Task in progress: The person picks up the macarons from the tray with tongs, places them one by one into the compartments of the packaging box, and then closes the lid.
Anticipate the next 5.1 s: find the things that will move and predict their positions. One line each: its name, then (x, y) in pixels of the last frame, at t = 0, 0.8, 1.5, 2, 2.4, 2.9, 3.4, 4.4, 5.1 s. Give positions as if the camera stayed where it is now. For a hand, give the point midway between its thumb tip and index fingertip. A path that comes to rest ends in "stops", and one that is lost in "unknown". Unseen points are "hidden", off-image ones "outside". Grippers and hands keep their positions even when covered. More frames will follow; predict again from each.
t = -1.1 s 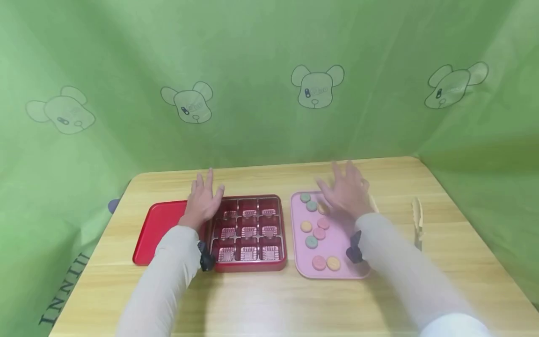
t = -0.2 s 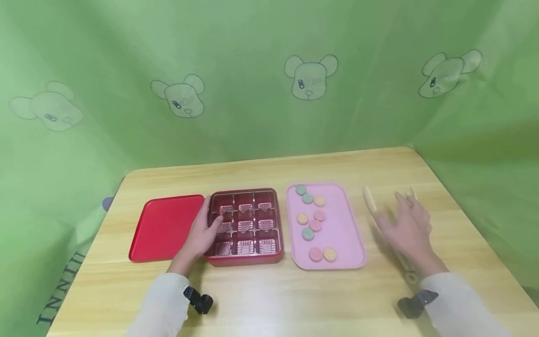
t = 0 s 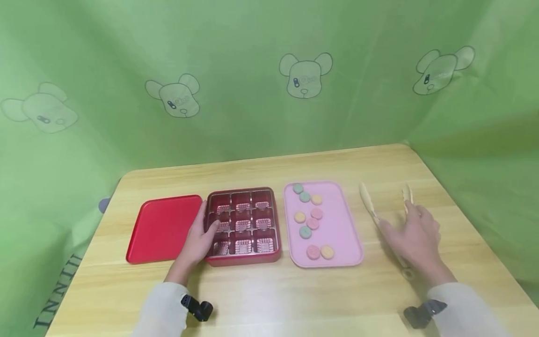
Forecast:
cream-tipped metal tongs: (395, 223) (394, 223) (392, 222) (396, 225) (397, 225) (392, 231) (380, 245) (366, 255) (366, 253)
left hand: (226, 208) (220, 225) stops
right hand: (404, 208) (401, 227) (401, 228) (407, 233) (413, 224) (411, 229) (402, 249) (393, 260) (395, 257)

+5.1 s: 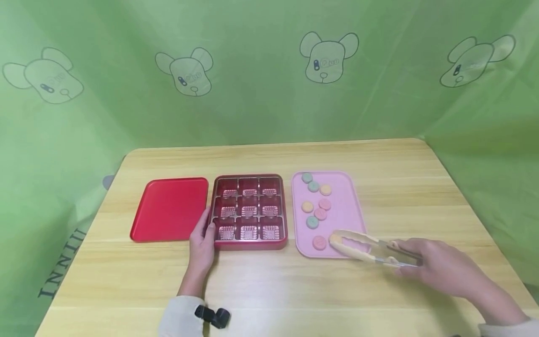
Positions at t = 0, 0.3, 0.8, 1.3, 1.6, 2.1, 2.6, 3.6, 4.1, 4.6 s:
cream-tipped metal tongs: (376, 250) (377, 246) (356, 238) (329, 231) (316, 231) (314, 230) (316, 230) (353, 243) (359, 250) (359, 251)
yellow macaron: (335, 240) (335, 235) (314, 226) (288, 223) (277, 225) (276, 223) (269, 235) stops
right hand: (405, 255) (405, 251) (383, 243) (358, 235) (345, 234) (338, 234) (341, 235) (380, 247) (386, 254) (387, 256)

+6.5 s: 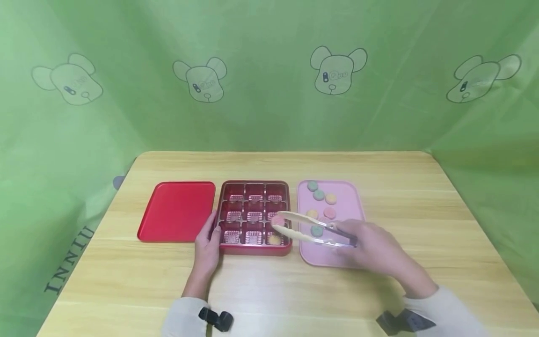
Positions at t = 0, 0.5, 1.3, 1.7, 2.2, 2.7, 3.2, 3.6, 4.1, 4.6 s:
cream-tipped metal tongs: (314, 230) (298, 234) (291, 236) (294, 236) (308, 232) (332, 233) (347, 239) stops
pink macaron: (278, 221) (263, 227) (253, 234) stops
right hand: (345, 236) (329, 240) (319, 242) (321, 242) (335, 240) (357, 238) (372, 246) stops

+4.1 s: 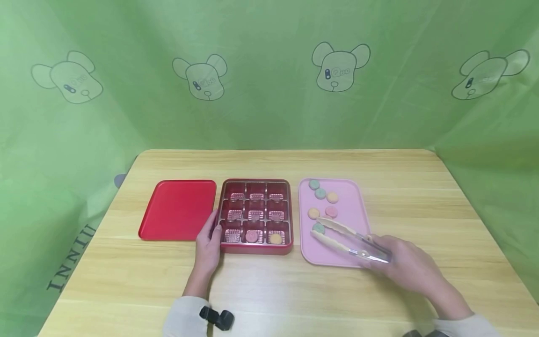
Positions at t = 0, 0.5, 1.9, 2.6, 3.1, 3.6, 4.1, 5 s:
cream-tipped metal tongs: (352, 242) (352, 242) (328, 228) (286, 228) (265, 232) (265, 232) (287, 228) (340, 226)
green macaron: (318, 228) (319, 229) (293, 218) (253, 221) (235, 227) (229, 236) stops
right hand: (376, 248) (375, 248) (355, 234) (314, 232) (292, 233) (293, 235) (314, 232) (366, 233)

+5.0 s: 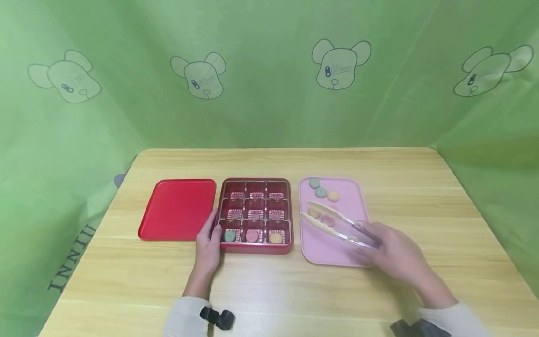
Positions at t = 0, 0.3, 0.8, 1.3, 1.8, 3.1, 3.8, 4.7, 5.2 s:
cream-tipped metal tongs: (340, 226) (353, 231) (361, 236) (361, 236) (360, 234) (360, 233) (335, 220) (310, 219) (315, 217)
pink macaron: (328, 220) (328, 220) (328, 220) (328, 220) (329, 218) (329, 215) (303, 206) (277, 212) (278, 216)
right hand: (366, 232) (378, 237) (385, 242) (385, 242) (383, 241) (382, 238) (360, 225) (338, 222) (340, 222)

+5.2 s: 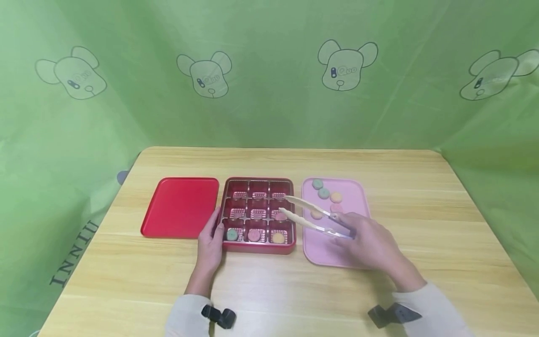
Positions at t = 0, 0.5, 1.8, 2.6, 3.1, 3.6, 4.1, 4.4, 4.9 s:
cream-tipped metal tongs: (318, 218) (335, 218) (348, 228) (348, 229) (349, 227) (343, 219) (321, 210) (304, 209) (284, 217)
yellow macaron: (317, 213) (317, 213) (318, 213) (320, 211) (320, 212) (314, 202) (291, 195) (274, 197) (256, 206)
right hand: (343, 224) (361, 224) (371, 234) (372, 234) (372, 234) (369, 225) (348, 215) (328, 216) (309, 223)

